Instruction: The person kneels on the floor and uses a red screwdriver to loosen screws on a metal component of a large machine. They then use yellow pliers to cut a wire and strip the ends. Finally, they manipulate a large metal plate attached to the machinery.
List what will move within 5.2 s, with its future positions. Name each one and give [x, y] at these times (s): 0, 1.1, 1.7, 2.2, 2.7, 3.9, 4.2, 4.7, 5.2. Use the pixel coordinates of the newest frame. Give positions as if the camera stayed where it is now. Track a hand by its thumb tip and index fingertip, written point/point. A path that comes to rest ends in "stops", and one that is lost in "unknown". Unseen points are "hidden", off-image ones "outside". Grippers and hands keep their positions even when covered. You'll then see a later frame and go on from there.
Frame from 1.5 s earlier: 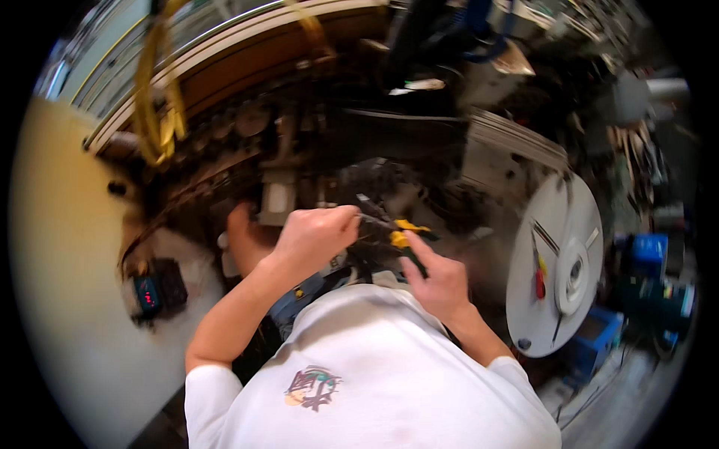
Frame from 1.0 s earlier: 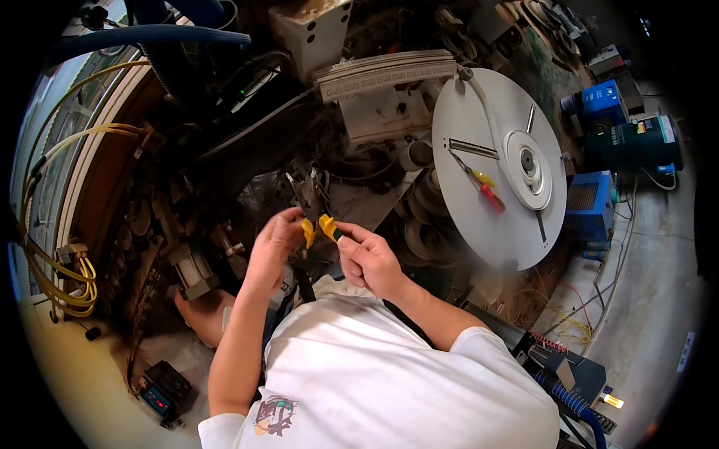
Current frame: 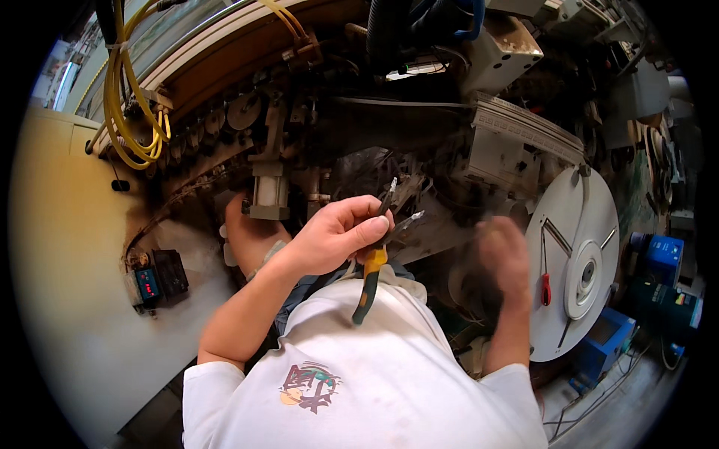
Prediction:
yellow and green pliers: [376, 249] [349, 308] [343, 303] [336, 312] [336, 308] [332, 273] [328, 278] [324, 288] [325, 281]
scraper blade with yellow wrapped handle: hidden [369, 263] [367, 261] [406, 215] [412, 192] [343, 253] [360, 201] [329, 245] [353, 197]
left hand: [385, 222]/[389, 228] [359, 281]/[364, 289] [353, 278]/[356, 285] [351, 292]/[354, 302] [349, 287]/[349, 290] [339, 258]/[340, 252] [332, 255]/[334, 252] stops
right hand: [496, 233]/[488, 225] [382, 257]/[379, 265] [390, 257]/[387, 269] [436, 213]/[432, 232] [427, 188]/[420, 200] [366, 255]/[365, 262] [386, 214]/[385, 229] [366, 244]/[370, 256] [367, 229]/[370, 242]

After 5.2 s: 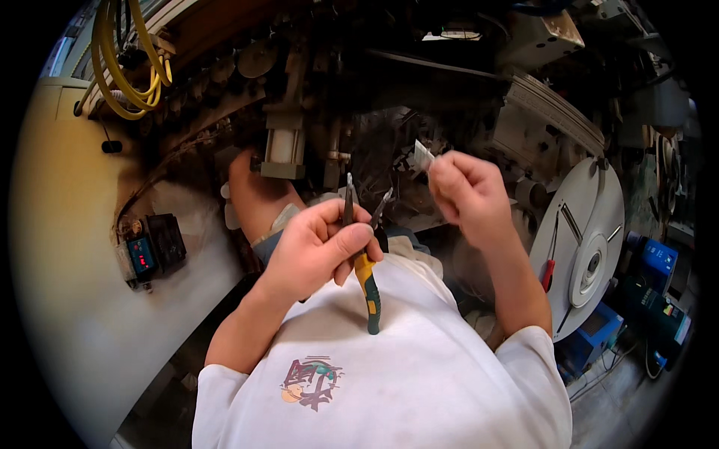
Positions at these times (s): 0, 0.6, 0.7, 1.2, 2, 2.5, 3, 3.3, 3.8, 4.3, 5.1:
yellow and green pliers: [359, 255] [356, 249] [358, 249] [354, 211] [344, 196] [344, 235] [341, 265] [348, 265] [351, 266] [320, 276] [313, 272]
scraper blade with yellow wrapped handle: [427, 159] [420, 153] [381, 218] [378, 185] [418, 148] [390, 193] [385, 151] [374, 191] [361, 227] [349, 171] [410, 132]
left hand: [365, 225]/[368, 226] [361, 225]/[362, 221] [361, 227]/[360, 221] [357, 218]/[351, 197] [344, 198]/[340, 182] [339, 184]/[360, 197] [341, 208]/[361, 231] [344, 213]/[362, 230] [345, 217]/[361, 230] [336, 230]/[334, 263] [327, 216]/[326, 258]
right hand: [415, 196]/[413, 211] [409, 189]/[410, 203] [405, 200]/[405, 212] [397, 188]/[395, 196] [425, 158]/[420, 174] [400, 198]/[387, 206] [391, 179]/[392, 194] [398, 183]/[398, 193] [394, 189]/[396, 204] [373, 176]/[384, 186] [432, 144]/[419, 145]

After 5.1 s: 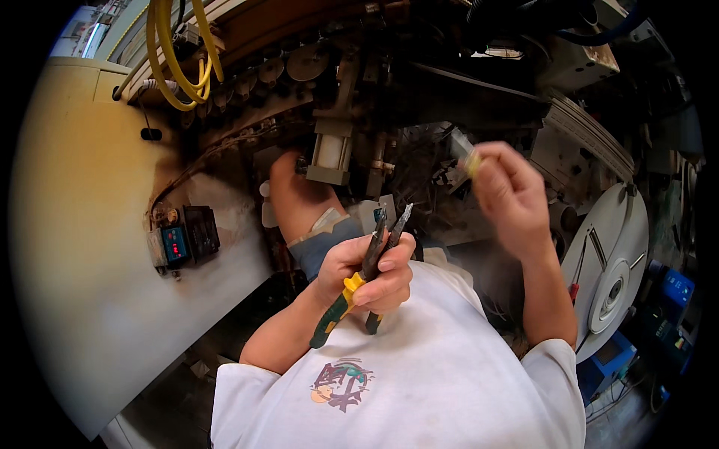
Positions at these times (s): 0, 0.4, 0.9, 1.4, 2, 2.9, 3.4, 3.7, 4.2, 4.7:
yellow and green pliers: [361, 277] [365, 282] [361, 286] [366, 276] [359, 268] [366, 202] [400, 199] [389, 218] [380, 228] [379, 233]
scraper blade with yellow wrapped handle: [469, 155] [406, 237] [407, 239] [443, 174] [406, 222] [569, 283] [539, 290] stops
left hand: [379, 226]/[375, 265] [384, 237]/[372, 272] [372, 254]/[363, 276] [376, 247]/[359, 276] [373, 238]/[360, 270] [367, 176]/[375, 151] [358, 157]/[362, 155] [334, 212]/[333, 209] [336, 237]/[338, 238] [339, 238]/[344, 240]
right hand: [481, 165]/[467, 164] [421, 216]/[422, 226] [422, 218]/[430, 233] [434, 183]/[429, 201] [428, 184]/[422, 201] [566, 275]/[575, 274] [412, 217]/[412, 208] [407, 240]/[412, 220] [401, 248]/[405, 232] [398, 254]/[405, 239]

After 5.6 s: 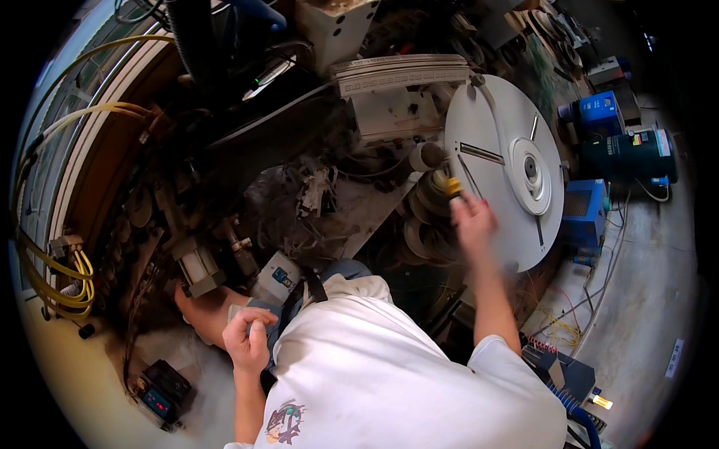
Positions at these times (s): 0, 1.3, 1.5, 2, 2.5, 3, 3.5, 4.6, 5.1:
yellow and green pliers: [452, 186] [489, 186] stops
red-handled screwdriver: [471, 183] [284, 225] [283, 224] [291, 247] [287, 262] [283, 317] [284, 324] [292, 327] [293, 327]
scraper blade with yellow wrapped handle: hidden [471, 220] [472, 219] [244, 277] [210, 307] [216, 325] stops
left hand: [258, 317]/[264, 319] [258, 238]/[276, 215] [241, 253]/[260, 234] [250, 281]/[255, 262] [240, 300]/[240, 277] [255, 314]/[254, 302] [258, 315]/[253, 309] [263, 318]/[259, 318] [262, 317]/[260, 317]
right hand: [453, 203]/[454, 197] [472, 220]/[485, 206] [467, 220]/[474, 210] [295, 260]/[284, 250] [261, 287]/[254, 282] [264, 304]/[267, 305] [267, 307]/[273, 310] [266, 311]/[276, 318] [265, 310]/[276, 319]

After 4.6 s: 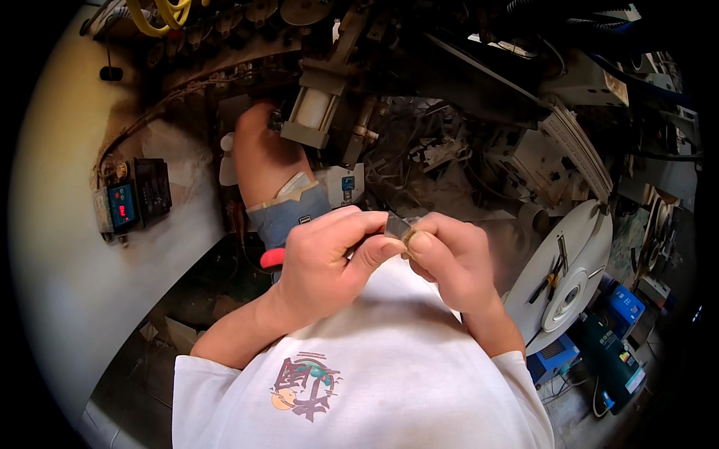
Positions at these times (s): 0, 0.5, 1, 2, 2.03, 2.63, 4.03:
red-handled screwdriver: [335, 242] [335, 243] [347, 225] [341, 243] [340, 242] [337, 241] [330, 245]
scraper blade with yellow wrapped handle: [402, 230] [396, 227] [412, 205] [391, 226] [390, 225] [369, 230] [368, 229]
left hand: [405, 243]/[384, 233] [401, 240]/[383, 233] [383, 218]/[391, 190] [383, 238]/[384, 224] [383, 237]/[384, 224] [369, 237]/[380, 219] [375, 239]/[368, 228]
right hand: [415, 240]/[406, 251] [411, 237]/[401, 250] [426, 214]/[409, 225] [401, 233]/[401, 239] [402, 233]/[400, 239] [383, 235]/[384, 241] [382, 233]/[386, 247]

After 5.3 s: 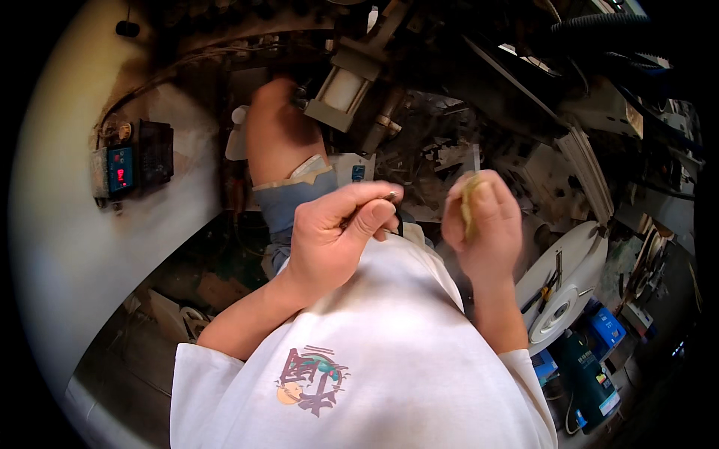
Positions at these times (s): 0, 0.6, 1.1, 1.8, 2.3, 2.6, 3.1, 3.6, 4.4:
red-handled screwdriver: [348, 218] [349, 209] [403, 204] [569, 137] [532, 67] [531, 66] [533, 68] stops
scraper blade with yellow wrapped handle: [471, 189] [538, 277] [508, 325] [508, 325] [508, 325] [508, 325] hidden hidden hidden
left hand: [387, 203]/[392, 202] [339, 134]/[352, 140] [427, 110]/[433, 137] [377, 165]/[374, 158] [357, 111]/[355, 76] [335, 103]/[333, 75] [334, 103]/[320, 95] [334, 103]/[321, 97] [327, 111]/[317, 105]
right hand: [481, 184]/[453, 195] [534, 278]/[528, 279] [496, 258]/[503, 250] [570, 148]/[570, 145] [532, 74]/[533, 80] [529, 68]/[530, 76] [534, 72]/[533, 76] [531, 72]/[533, 76] [534, 77]/[535, 82]

